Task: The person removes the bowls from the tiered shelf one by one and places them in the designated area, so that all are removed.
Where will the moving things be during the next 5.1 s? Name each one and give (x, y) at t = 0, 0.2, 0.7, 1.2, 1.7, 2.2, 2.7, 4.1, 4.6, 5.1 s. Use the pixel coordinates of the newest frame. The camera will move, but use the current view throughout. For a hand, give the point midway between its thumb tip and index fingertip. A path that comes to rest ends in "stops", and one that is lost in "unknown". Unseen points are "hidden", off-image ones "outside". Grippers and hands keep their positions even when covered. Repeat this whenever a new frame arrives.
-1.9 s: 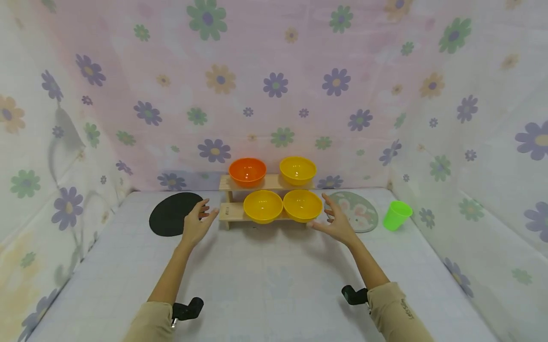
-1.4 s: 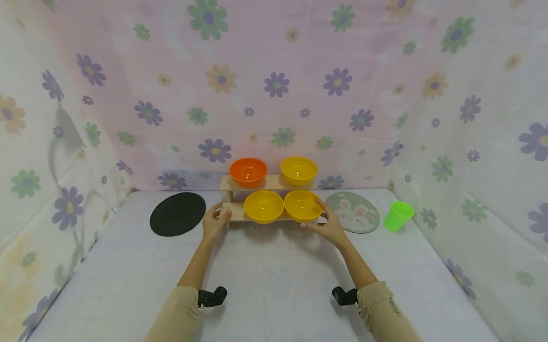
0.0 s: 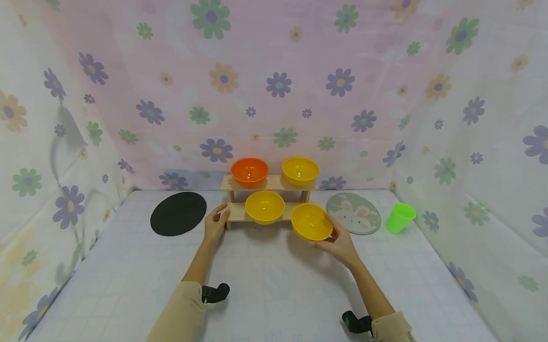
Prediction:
yellow bowl: (312, 222) (308, 232) (282, 247) (258, 251) (249, 254) stops
right hand: (324, 227) (320, 237) (294, 251) (271, 254) (261, 257) (261, 257) (275, 243) (277, 209) stops

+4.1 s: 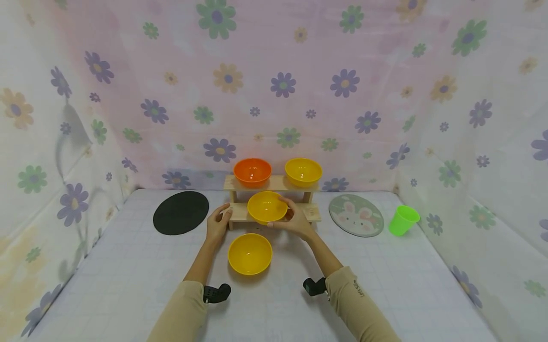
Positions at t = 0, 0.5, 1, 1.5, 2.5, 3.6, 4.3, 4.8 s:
yellow bowl: (267, 208) (267, 208) (269, 208) (278, 212) (291, 231) (294, 249) (294, 254) (293, 254)
right hand: (280, 210) (278, 210) (281, 210) (290, 215) (302, 235) (307, 253) stops

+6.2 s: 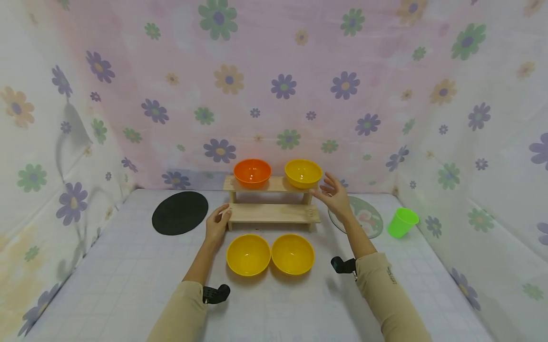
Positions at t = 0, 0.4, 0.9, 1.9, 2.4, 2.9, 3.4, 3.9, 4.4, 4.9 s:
yellow bowl: (303, 174) (304, 174) (303, 174) (308, 182) (316, 192) (321, 209) (327, 222) (333, 237) (334, 246) (335, 252)
right hand: (325, 182) (321, 175) (314, 176) (319, 184) (328, 196) (334, 213) (340, 227) (346, 241) (347, 251) (347, 256)

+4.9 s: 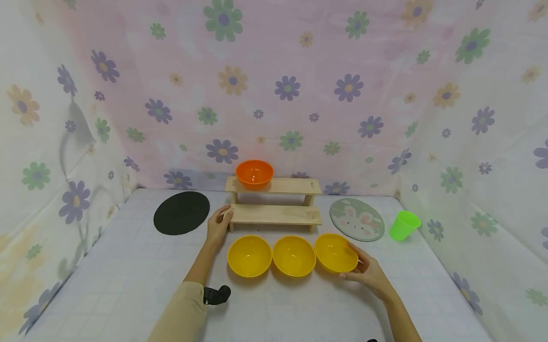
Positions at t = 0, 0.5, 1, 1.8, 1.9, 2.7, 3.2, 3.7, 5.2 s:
orange bowl: (254, 175) (254, 175) (254, 175) (254, 175) (254, 175) (254, 175) (254, 175) (255, 175) (281, 186)
right hand: (349, 259) (349, 260) (355, 250) (328, 213) (325, 209) (296, 183) (278, 179) (266, 177) (294, 190)

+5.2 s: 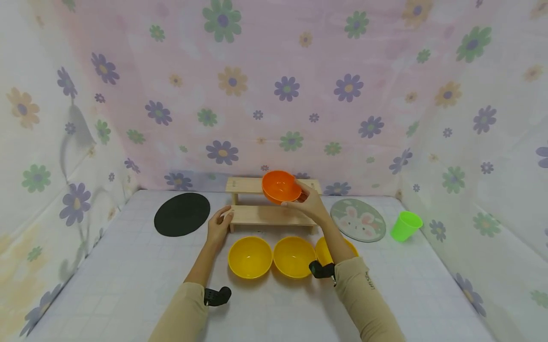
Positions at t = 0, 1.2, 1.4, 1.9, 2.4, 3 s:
orange bowl: (282, 187) (353, 222) (364, 227) (380, 242) (380, 252) (380, 257)
right hand: (295, 191) (368, 229) (378, 235) (396, 249) (396, 259) (395, 265)

